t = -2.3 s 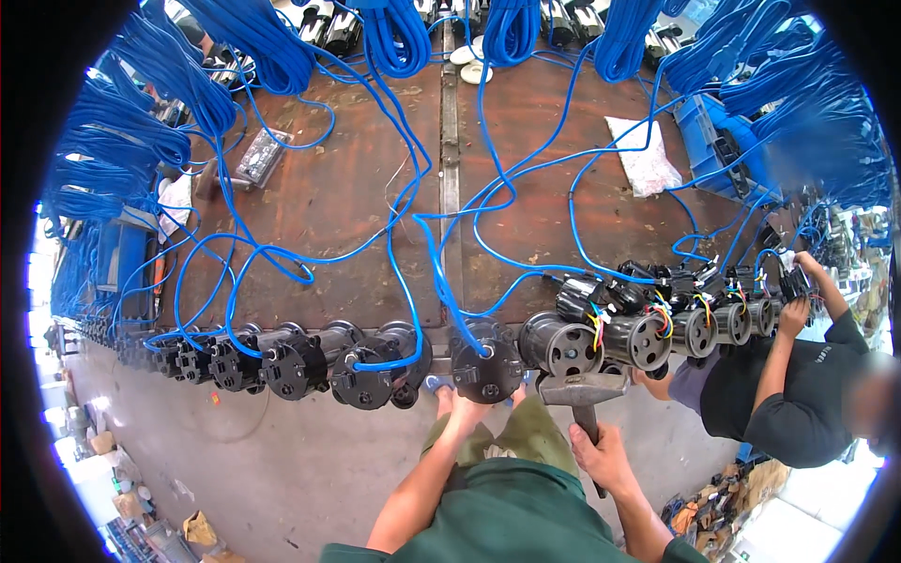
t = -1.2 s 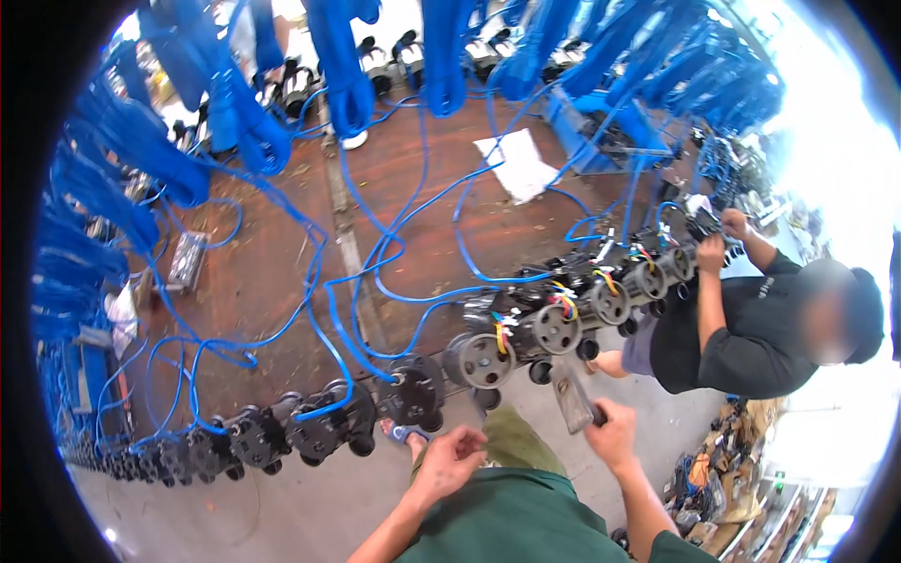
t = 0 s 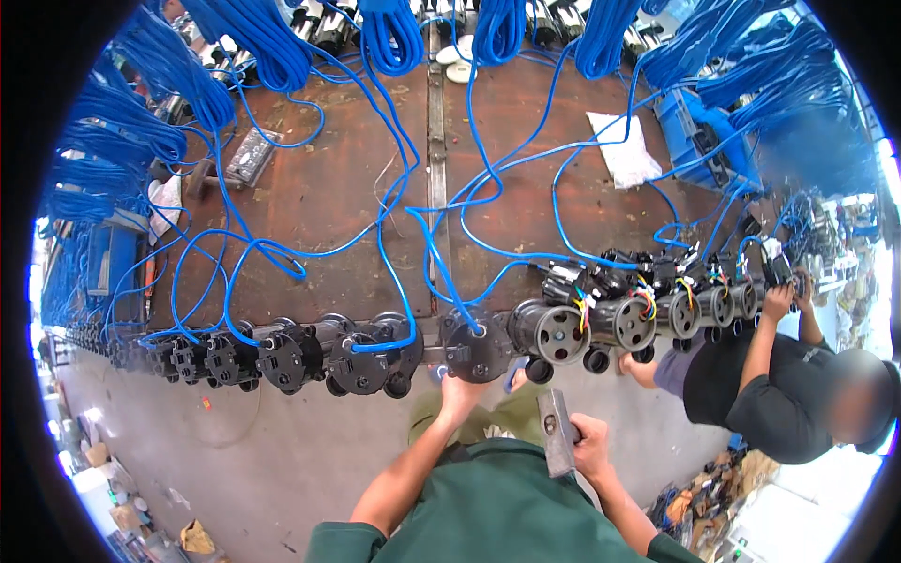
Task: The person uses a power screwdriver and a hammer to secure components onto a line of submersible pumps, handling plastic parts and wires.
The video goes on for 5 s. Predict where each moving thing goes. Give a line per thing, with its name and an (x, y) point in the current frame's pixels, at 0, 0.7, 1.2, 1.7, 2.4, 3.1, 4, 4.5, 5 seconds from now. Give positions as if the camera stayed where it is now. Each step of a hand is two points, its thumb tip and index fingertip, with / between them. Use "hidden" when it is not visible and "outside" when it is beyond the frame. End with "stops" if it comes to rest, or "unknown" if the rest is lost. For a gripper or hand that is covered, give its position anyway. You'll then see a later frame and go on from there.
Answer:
steel hammer: (559, 432) (549, 417) (624, 398) (674, 310) (702, 308) stops
black plastic pump cap: (562, 281) (562, 281) (562, 281) (542, 275) (570, 280) (584, 284) (577, 298) (576, 305) (568, 326)
blue power cable: (466, 232) (466, 232) (466, 232) (466, 232) (510, 182) (504, 194) (502, 247) (502, 260) (501, 291)
left hand: (497, 373)/(488, 368) (485, 402)/(478, 386) (544, 435)/(537, 419) (546, 279)/(528, 269) (551, 295)/(563, 257) (592, 323)/(568, 310) (574, 325)/(523, 297) (561, 332)/(533, 307) (545, 369)/(531, 321)
right hand: (558, 435)/(568, 429) (539, 425)/(546, 423) (627, 407)/(638, 401) (688, 327)/(697, 308) (621, 260)/(590, 264) (600, 252)/(577, 243) (593, 261)/(575, 244) (592, 268)/(573, 256) (578, 298)/(559, 293)

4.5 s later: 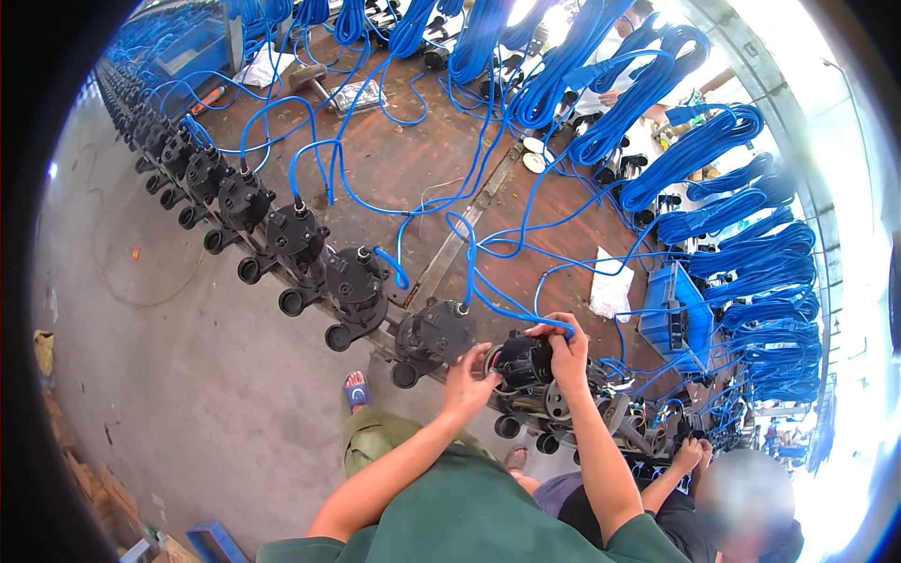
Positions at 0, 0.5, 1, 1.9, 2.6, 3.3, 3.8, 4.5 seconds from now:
steel hammer: (618, 417) (618, 417) (618, 417) (618, 417) (596, 434) (544, 417) (578, 394) (606, 411)
black plastic pump cap: (524, 362) (511, 371) (500, 371) (490, 372) (494, 373) (494, 375) (497, 371) (509, 374)
blue power cable: (486, 298) (475, 317) (469, 304) (587, 249) (480, 287) stops
left hand: (500, 377)/(488, 347) (471, 399)/(482, 354) (463, 395)/(476, 354) (496, 374)/(500, 343) (503, 378)/(501, 343) (499, 379)/(503, 344) (504, 384)/(502, 338) (516, 399)/(515, 340)
right hand: (552, 337)/(545, 319) (535, 348)/(523, 335) (515, 349)/(510, 338) (609, 299)/(599, 291) (604, 448)/(611, 438) (546, 438)/(551, 441) (573, 424)/(577, 428) (578, 422)/(579, 430)

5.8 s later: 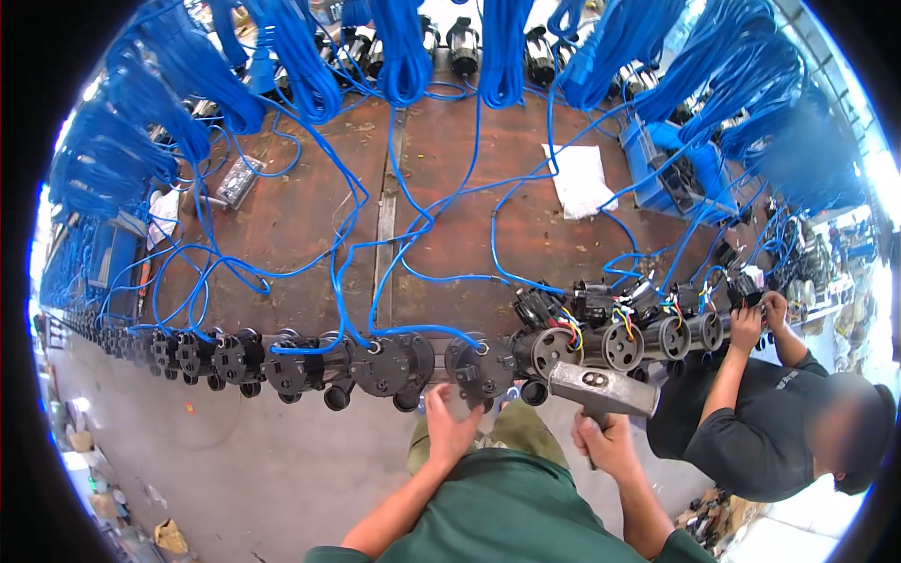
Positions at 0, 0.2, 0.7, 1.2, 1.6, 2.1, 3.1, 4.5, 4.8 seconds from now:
steel hammer: (601, 393) (563, 389) (616, 379) (550, 395) (544, 399) (535, 399) (555, 401) (473, 379) (592, 351)
black plastic pump cap: (481, 372) (476, 380) (475, 380) (473, 391) (469, 384) (463, 390) (467, 381) (466, 375) (468, 364)
left hand: (485, 409)/(451, 379) (494, 408)/(483, 398) (488, 401)/(480, 384) (487, 406)/(481, 394) (485, 399)/(478, 383) (479, 401)/(472, 384) (488, 403)/(472, 383) (493, 374)/(442, 341) (493, 376)/(432, 344)
right hand: (573, 416)/(574, 426) (552, 421)/(554, 435) (589, 402)/(581, 427) (549, 417)/(548, 442) (545, 417)/(545, 434) (533, 420)/(541, 438) (548, 422)/(551, 446) (480, 411)/(503, 403) (596, 378)/(606, 381)

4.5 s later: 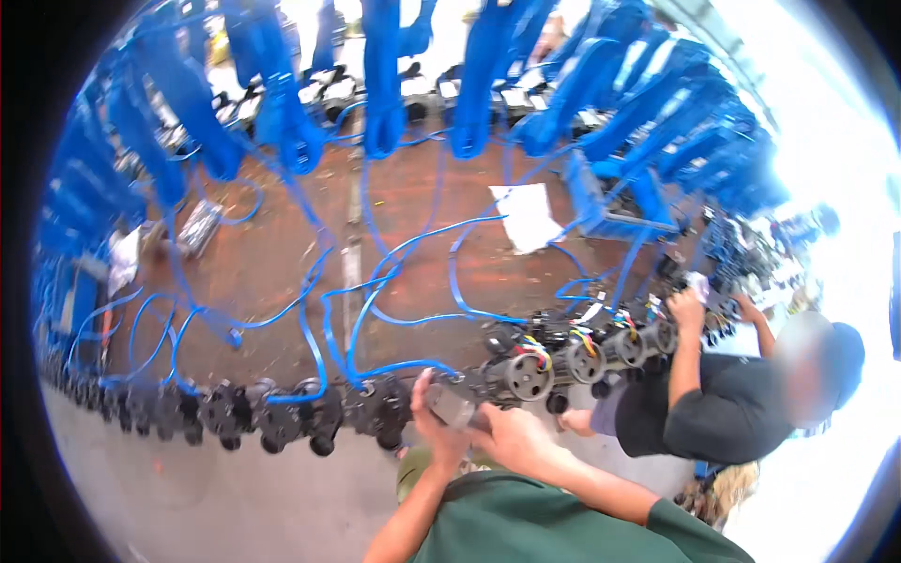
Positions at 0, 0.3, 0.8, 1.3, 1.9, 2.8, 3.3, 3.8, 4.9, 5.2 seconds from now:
steel hammer: (456, 408) (555, 369) (607, 346) (622, 352) (634, 343) (634, 343) (634, 343) (634, 343) (595, 391) (617, 385)
black plastic pump cap: (510, 342) (510, 342) (481, 336) (495, 301) (548, 330) (537, 358) (530, 370) (522, 373) (523, 385) (522, 384)
left hand: (470, 402)/(420, 377) (471, 404)/(415, 380) (502, 344)/(473, 324) (487, 308)/(469, 295) (545, 360)/(520, 327) (529, 386)/(499, 359) (521, 409)/(493, 371) (530, 372)/(505, 348) (530, 383)/(512, 356) (531, 383)/(511, 356)
right hand: (469, 434)/(488, 425) (567, 391)/(575, 393) (623, 367)/(633, 359) (633, 372)/(633, 358) (542, 302)/(527, 310) (544, 322)/(538, 323) (538, 345)/(536, 341) (563, 343)/(556, 329) (597, 405)/(606, 410) (610, 397)/(603, 385)

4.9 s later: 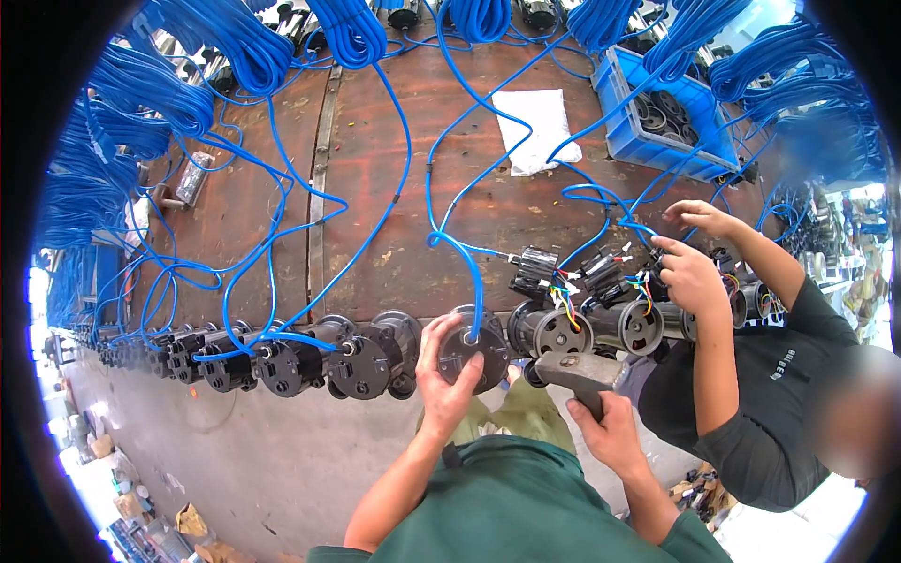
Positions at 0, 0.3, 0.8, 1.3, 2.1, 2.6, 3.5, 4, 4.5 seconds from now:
steel hammer: (581, 376) (595, 390) (608, 367) (610, 362) (505, 363) (562, 355) (580, 349) (574, 391) (628, 375)
black plastic pump cap: (473, 356) (472, 354) (484, 348) (495, 344) (492, 348) (492, 350) (488, 348) (479, 354) (479, 358)
left hand: (478, 358)/(459, 318) (480, 357)/(460, 317) (513, 374)/(462, 315) (515, 366)/(468, 316) (513, 372)/(471, 318) (513, 372)/(470, 319) (508, 374)/(454, 320) (504, 375)/(496, 373) (497, 375)/(489, 365)
right hand: (570, 402)/(583, 410) (568, 414)/(565, 392) (549, 430)/(550, 395) (546, 421)/(556, 397) (513, 411)/(533, 402) (541, 412)/(547, 406) (572, 395)/(573, 399) (563, 415)/(575, 431) (594, 399)/(586, 410)

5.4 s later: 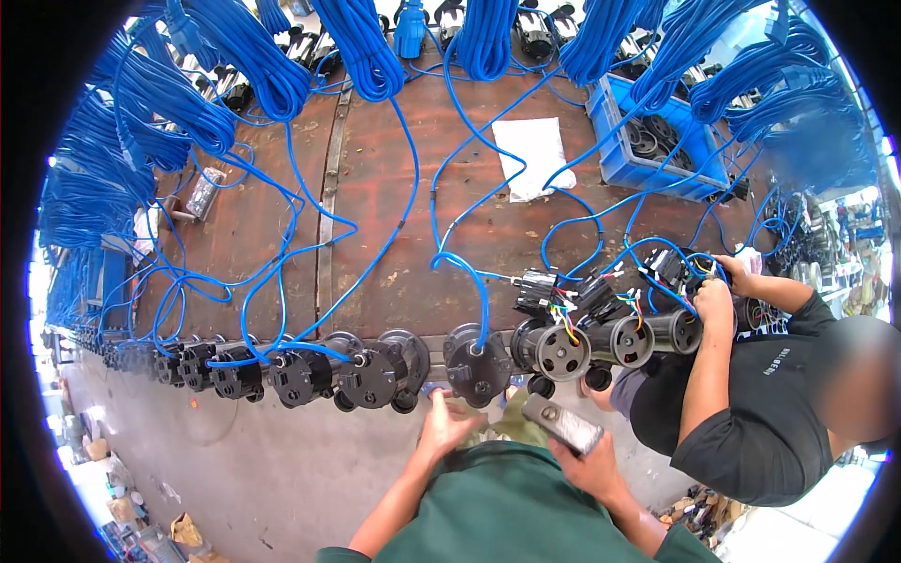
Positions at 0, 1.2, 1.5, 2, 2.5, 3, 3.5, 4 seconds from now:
steel hammer: (565, 425) (525, 375) (544, 371) (580, 395) (563, 419) (627, 375) (621, 337) hidden
black plastic pump cap: (536, 293) (536, 293) (536, 293) (536, 293) (536, 293) (536, 293) (525, 283) (559, 284)
left hand: (482, 420)/(451, 394) (514, 375)/(464, 336) (515, 379)/(461, 336) (505, 391)/(492, 383) (490, 389)/(483, 383) (524, 444)/(513, 425) (511, 277)/(495, 272) (540, 302)/(537, 272)
right hand: (550, 442)/(555, 433) (519, 415)/(537, 405) (542, 403)/(557, 397) (563, 426)/(578, 433) (555, 442)/(570, 435) (616, 406)/(626, 403) (608, 371)/(635, 350) (627, 292)/(612, 283)

